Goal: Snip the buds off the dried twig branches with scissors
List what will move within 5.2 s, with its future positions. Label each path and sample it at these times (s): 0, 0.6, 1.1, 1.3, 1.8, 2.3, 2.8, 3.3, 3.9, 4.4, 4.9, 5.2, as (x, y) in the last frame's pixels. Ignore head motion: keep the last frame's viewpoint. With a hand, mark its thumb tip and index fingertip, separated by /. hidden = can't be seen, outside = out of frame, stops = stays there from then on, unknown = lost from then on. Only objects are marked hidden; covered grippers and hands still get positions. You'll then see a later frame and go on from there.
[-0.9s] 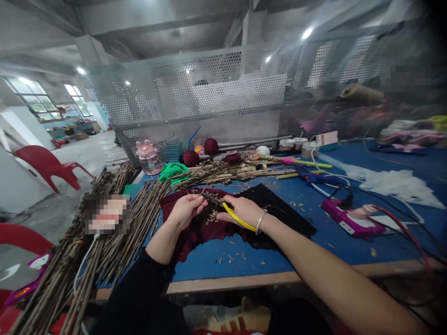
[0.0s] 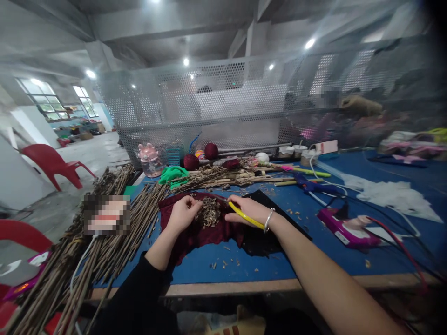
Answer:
yellow-handled scissors: (234, 207) (258, 190) (255, 190) (255, 190) (253, 189) (241, 188) (241, 184) (225, 200) (227, 199) (227, 200) (227, 203) (225, 204)
long dried twig with buds: hidden hidden hidden (230, 182) (224, 177) (232, 177) (236, 173) (216, 213) (217, 218) (223, 223) (222, 224) (218, 224)
left hand: (201, 203)/(195, 208) (228, 188)/(225, 186) (220, 184)/(220, 181) (220, 191)/(221, 190) (202, 179)/(203, 175) (207, 197)/(205, 205) (203, 191)/(205, 196) (218, 203)/(215, 203) (219, 205)/(213, 207) (223, 208)/(221, 211) (223, 207)/(218, 208) (218, 202)/(213, 206)
right hand: (225, 217)/(229, 207) (248, 187)/(254, 184) (246, 187)/(252, 185) (246, 188)/(252, 185) (245, 188)/(250, 184) (227, 186)/(229, 183) (225, 184)/(229, 183) (210, 204)/(215, 192) (213, 202)/(217, 192) (212, 207)/(214, 193) (212, 211)/(214, 190) (212, 213)/(213, 192)

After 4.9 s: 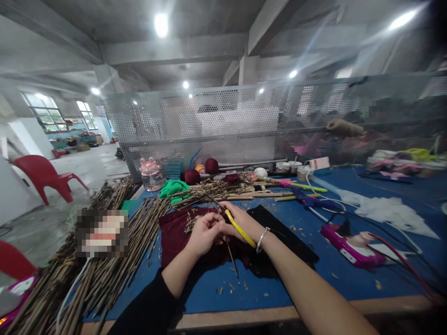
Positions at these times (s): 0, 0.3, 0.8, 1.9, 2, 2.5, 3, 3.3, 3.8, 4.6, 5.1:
yellow-handled scissors: (231, 219) (230, 220) (232, 218) (228, 222) (228, 222) (227, 224) (226, 224) stops
long dried twig with buds: (228, 242) (224, 242) (227, 243) (222, 245) (222, 244) (223, 242) (222, 243) (221, 241) (220, 240) (222, 237) (220, 236)
left hand: (228, 223)/(223, 224) (223, 218)/(218, 222) (226, 221)/(219, 225) (222, 220)/(214, 226) (221, 221)/(214, 226) (220, 221)/(213, 227) (219, 219)/(213, 223) (217, 218)/(212, 224) (216, 217)/(212, 221) (218, 216)/(214, 225) (217, 217)/(216, 221)
right hand: (217, 228)/(218, 205) (217, 230)/(216, 207) (218, 230)/(218, 204) (215, 233)/(215, 214) (215, 234)/(215, 214) (213, 234)/(216, 216) (212, 235)/(215, 211) (210, 233)/(214, 218) (211, 235)/(213, 212) (212, 232)/(215, 218) (210, 233)/(213, 213)

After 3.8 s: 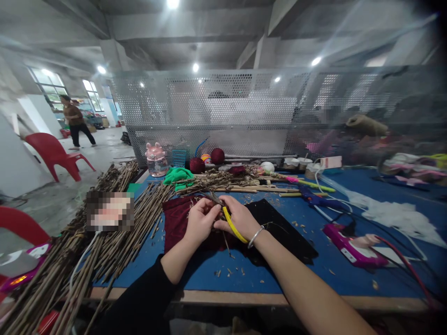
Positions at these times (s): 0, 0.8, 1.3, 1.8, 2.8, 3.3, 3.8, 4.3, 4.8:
long dried twig with buds: (222, 228) (224, 225) (222, 225) (219, 217) (219, 217) (217, 216) (217, 214) stops

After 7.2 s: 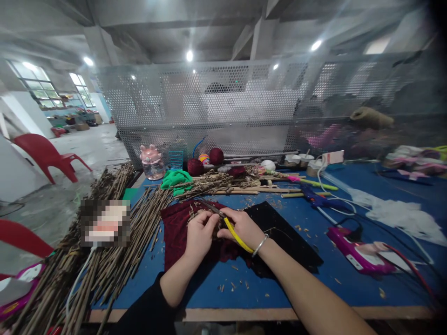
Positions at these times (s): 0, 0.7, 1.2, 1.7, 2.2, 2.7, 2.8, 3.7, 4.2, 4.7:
left hand: (217, 216)/(218, 223) (222, 219)/(224, 223) (221, 220)/(225, 230) (218, 220)/(221, 227) (219, 219)/(221, 229) (218, 218)/(220, 229) (217, 217)/(220, 229) (211, 211)/(218, 215) (218, 217)/(222, 222) (218, 218)/(221, 225)

